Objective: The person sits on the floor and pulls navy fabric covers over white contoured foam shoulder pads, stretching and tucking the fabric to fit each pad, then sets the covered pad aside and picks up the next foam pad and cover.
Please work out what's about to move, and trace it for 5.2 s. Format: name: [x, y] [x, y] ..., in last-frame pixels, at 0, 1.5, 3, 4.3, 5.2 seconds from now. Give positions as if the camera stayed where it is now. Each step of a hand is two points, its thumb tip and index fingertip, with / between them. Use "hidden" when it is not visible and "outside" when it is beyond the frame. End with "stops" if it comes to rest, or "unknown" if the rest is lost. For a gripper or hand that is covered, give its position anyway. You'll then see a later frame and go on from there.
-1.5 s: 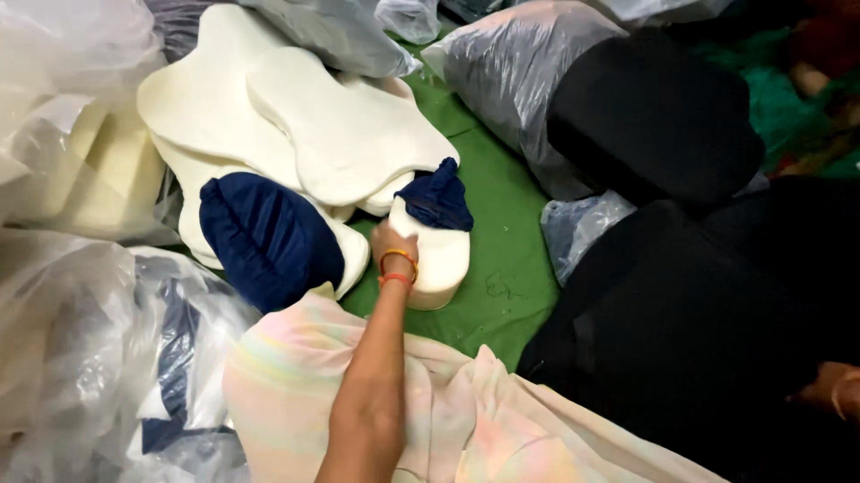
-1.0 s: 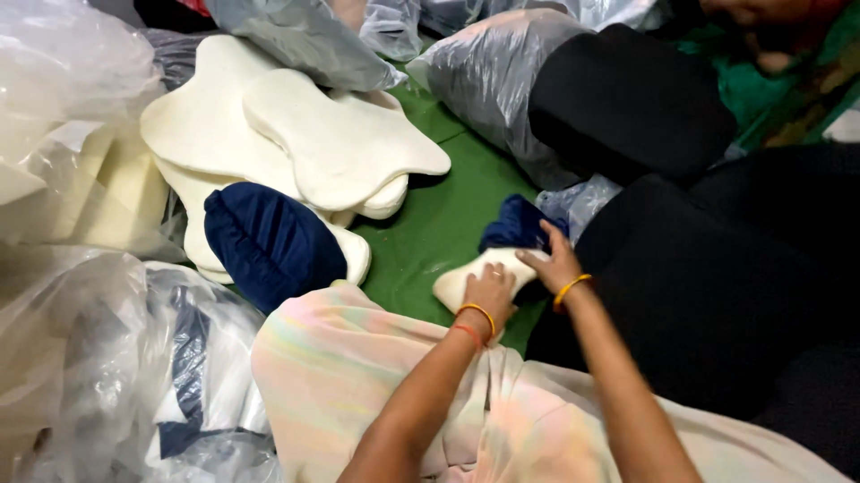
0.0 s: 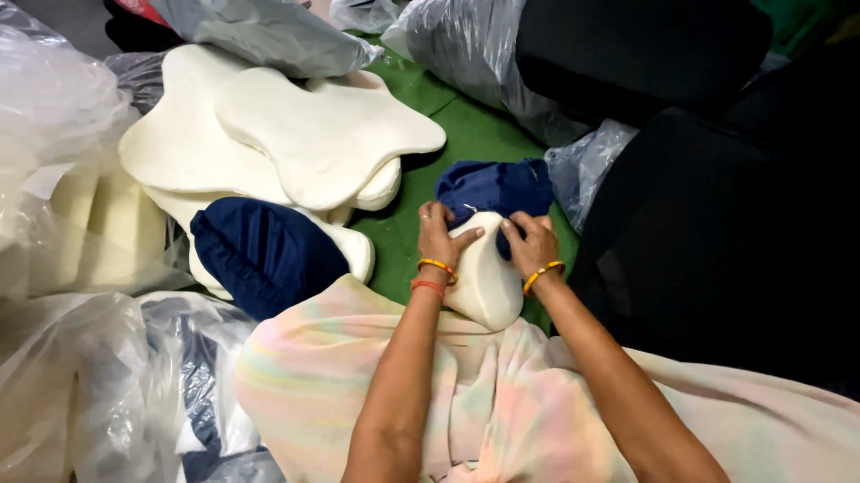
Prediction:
small white contoured foam pad: [484, 272] [481, 294] [481, 309] [522, 286] [510, 289]
navy fabric zip cover: [494, 190] [489, 211] [469, 230] [490, 210] [480, 215]
left hand: [483, 230]/[452, 218] [483, 238]/[465, 242] [442, 207]/[428, 194] [504, 236]/[505, 240] [499, 247]/[493, 243]
right hand: [499, 230]/[509, 227] [475, 264]/[513, 249] [515, 267]/[521, 223] [507, 242]/[549, 212] [501, 239]/[544, 214]

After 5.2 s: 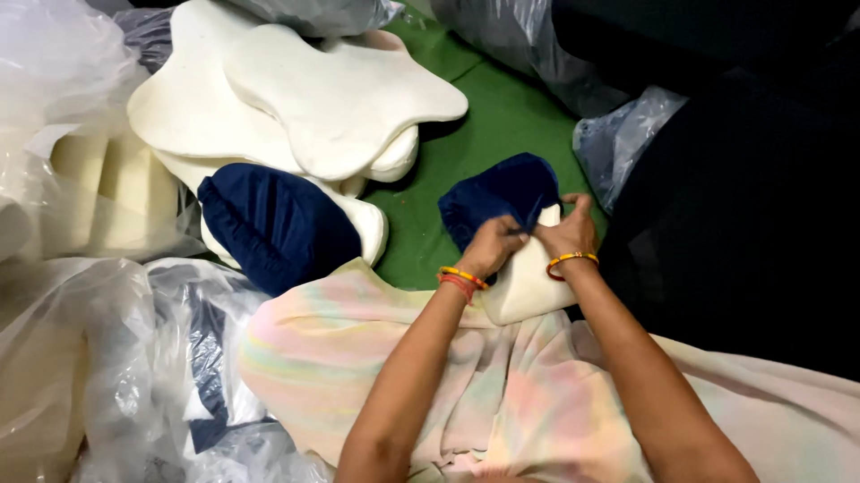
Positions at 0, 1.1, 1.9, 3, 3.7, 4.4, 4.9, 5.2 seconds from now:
small white contoured foam pad: [528, 275] [519, 276] [528, 282] [532, 231] [516, 228] [533, 196] [542, 201] [536, 202]
navy fabric zip cover: [500, 197] [495, 189] [496, 205] [507, 178] [495, 185] [480, 169] [502, 156] [529, 153]
left hand: [518, 231]/[512, 227] [517, 232]/[489, 226] [524, 252]/[513, 242] [502, 212]/[499, 207] [475, 203]/[479, 192] [463, 205]/[459, 197] [494, 204]/[494, 197] [481, 205]/[464, 212]
right hand: [521, 223]/[567, 198] [529, 215]/[532, 206] [536, 239]/[552, 230] [528, 235]/[532, 195] [491, 262]/[480, 214] [478, 213]/[481, 195] [512, 196]/[526, 184] [547, 172]/[573, 174]

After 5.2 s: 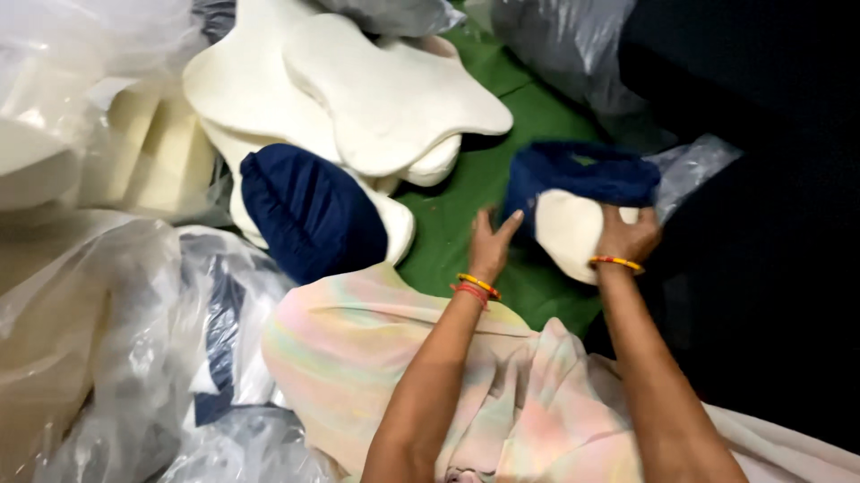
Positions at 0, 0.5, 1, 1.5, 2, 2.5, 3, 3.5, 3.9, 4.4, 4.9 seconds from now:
small white contoured foam pad: [574, 228] [532, 241] [558, 260] [521, 269] [553, 249] [537, 244] [525, 260] [524, 259] [513, 248] [528, 249] [500, 245]
navy fabric zip cover: [578, 177] [512, 186] [532, 185] [550, 202] [554, 203] [543, 184] [529, 210] [529, 209] [565, 227] [568, 236] [545, 231]
left hand: [518, 220]/[497, 223] [522, 224]/[509, 193] [565, 235]/[542, 210] [582, 247]/[582, 223] [556, 233]/[542, 200] [522, 225]/[502, 210] [504, 202]/[487, 200] [495, 217]/[484, 216] [479, 205]/[470, 210] [515, 205]/[507, 209] [476, 220]/[477, 205]
right hand: [592, 200]/[619, 207] [572, 241]/[589, 251] [567, 229]/[581, 220] [603, 261]/[612, 258] [529, 275]/[536, 281] [535, 248]/[582, 209] [547, 220]/[565, 212] [548, 219]/[566, 214] [505, 281]/[508, 213] [522, 266]/[518, 228] [487, 238]/[493, 221]

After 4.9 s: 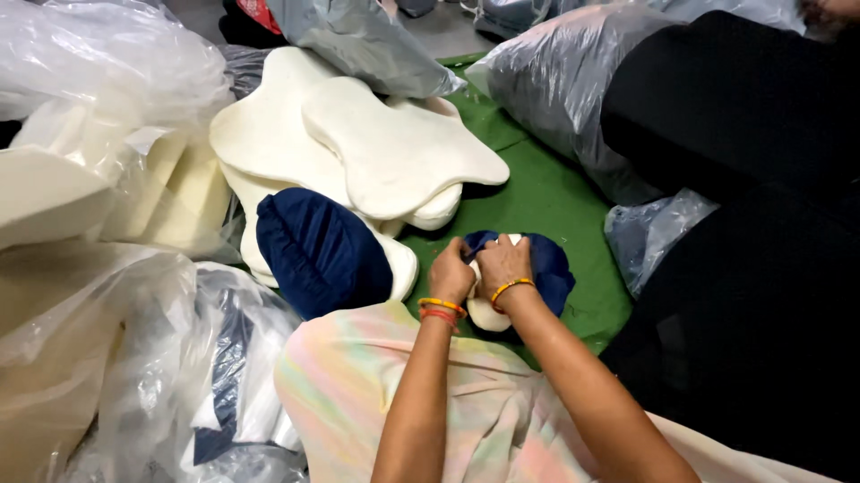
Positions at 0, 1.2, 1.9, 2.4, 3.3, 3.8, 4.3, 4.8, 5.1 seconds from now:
small white contoured foam pad: [493, 288] [524, 261] [523, 276] [534, 289] [556, 283] [515, 289] [493, 276] [503, 264] [507, 245]
navy fabric zip cover: [535, 274] [526, 236] [483, 242] [493, 241] [522, 243] [506, 247] [497, 237] [502, 237] [497, 231]
left hand: [469, 265]/[469, 250] [505, 270]/[480, 266] [523, 261]/[464, 237] [535, 278]/[488, 240] [543, 262]/[547, 229] [519, 276]/[489, 229] [482, 274]/[468, 267] [490, 271]/[485, 270] [523, 263]/[513, 263]
right hand: [480, 281]/[485, 265] [533, 242]/[565, 237] [540, 276]/[563, 281] [536, 271]/[549, 263] [544, 329]/[551, 329] [535, 269]/[548, 268] [502, 286]/[529, 261] [499, 292]/[535, 259] [509, 274]/[529, 258]

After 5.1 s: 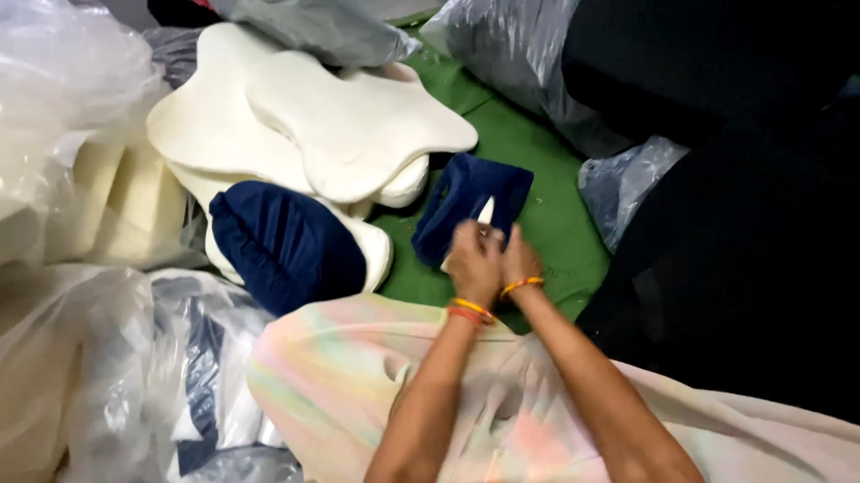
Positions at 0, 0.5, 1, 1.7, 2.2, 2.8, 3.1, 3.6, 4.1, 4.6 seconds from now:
small white contoured foam pad: [485, 215] [499, 238] [485, 249] [481, 252] [487, 268] [501, 272] [498, 258] [507, 225] [540, 215] [538, 219]
navy fabric zip cover: [474, 201] [502, 254] [493, 247] [484, 260] [486, 281] [490, 274] [503, 263] [500, 220] [510, 213] [516, 213]
left hand: [500, 233]/[490, 233] [480, 221]/[469, 216] [465, 222]/[452, 219] [476, 214]/[476, 211] [474, 239]/[469, 234] [498, 243]/[496, 242] [482, 238]/[474, 228] [485, 222]/[480, 210] [521, 233]/[520, 229] [493, 233]/[490, 243]
right hand: [491, 244]/[510, 226] [517, 208]/[545, 197] [470, 275]/[488, 219] [474, 251]/[493, 226] [489, 243]/[518, 231] [518, 240]/[535, 223] [526, 221]/[542, 214] [489, 249]/[535, 192] [527, 230]/[542, 217] [543, 226]/[562, 241]

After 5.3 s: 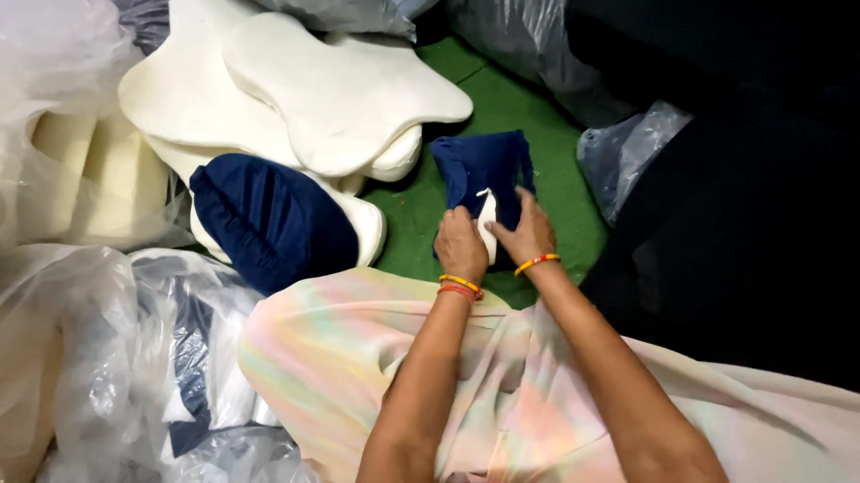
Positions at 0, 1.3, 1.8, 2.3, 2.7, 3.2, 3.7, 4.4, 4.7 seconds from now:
small white contoured foam pad: [486, 220] [498, 226] [495, 215] [493, 204] [507, 229] [504, 224] [505, 229] [499, 235] [492, 235]
navy fabric zip cover: [484, 188] [494, 192] [500, 179] [495, 184] [504, 198] [496, 193] [498, 197] [496, 204] [502, 249]
left hand: [478, 224]/[468, 217] [497, 243]/[487, 238] [512, 251]/[497, 223] [505, 257]/[502, 241] [511, 255]/[501, 245] [514, 249]/[503, 241] [512, 251]/[502, 252] [487, 240]/[487, 236] [474, 226]/[467, 218]
right hand: [493, 217]/[522, 185] [500, 207]/[519, 186] [456, 229]/[457, 223] [479, 200]/[495, 185] [574, 168]/[576, 173] [505, 212]/[505, 196] [514, 202]/[517, 202] [511, 213]/[513, 215] [537, 193]/[537, 201]

